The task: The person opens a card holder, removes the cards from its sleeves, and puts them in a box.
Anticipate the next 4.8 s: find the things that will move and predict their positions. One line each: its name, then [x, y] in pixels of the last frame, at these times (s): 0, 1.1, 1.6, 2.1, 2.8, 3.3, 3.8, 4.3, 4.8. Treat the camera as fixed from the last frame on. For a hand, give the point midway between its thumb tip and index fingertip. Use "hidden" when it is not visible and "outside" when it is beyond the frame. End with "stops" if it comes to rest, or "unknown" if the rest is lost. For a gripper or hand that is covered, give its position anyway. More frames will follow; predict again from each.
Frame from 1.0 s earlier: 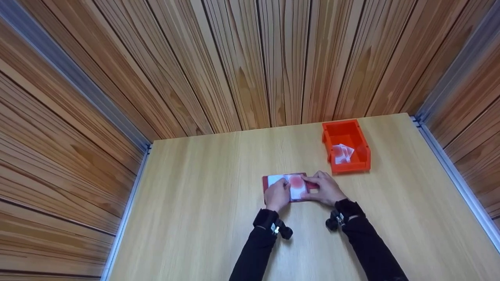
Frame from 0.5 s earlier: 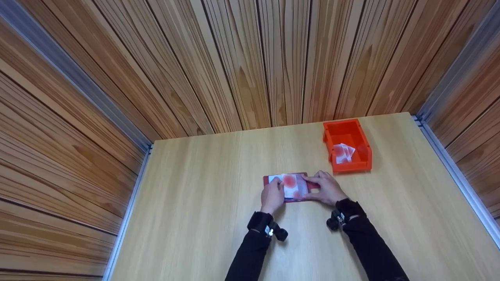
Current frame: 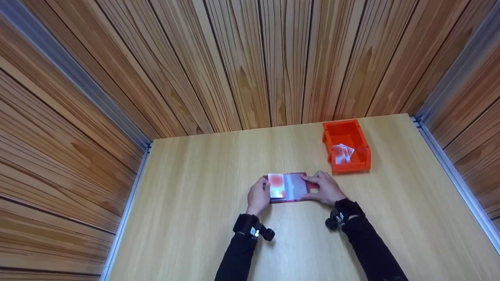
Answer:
white card with red spots: [277, 186] [282, 171] [284, 172] [287, 174] [296, 169] [319, 157] [347, 150] [348, 150] [344, 148]
left hand: [274, 185] [278, 173] [281, 175] [284, 177] [282, 183] [283, 188] stops
right hand: [306, 187] [306, 187] [302, 172] [296, 175] [305, 170] [328, 159] [356, 151] [358, 152] [353, 149]

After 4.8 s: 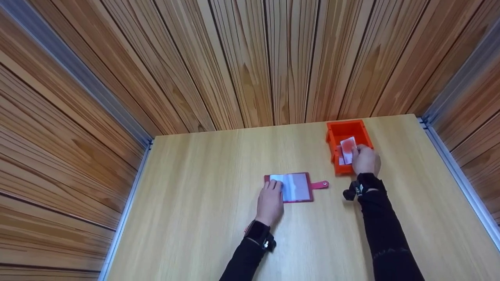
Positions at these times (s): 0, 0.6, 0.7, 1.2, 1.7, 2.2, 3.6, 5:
right hand: [357, 149] [355, 154] [354, 155] [354, 157] [355, 156] [350, 146] [304, 188] unknown

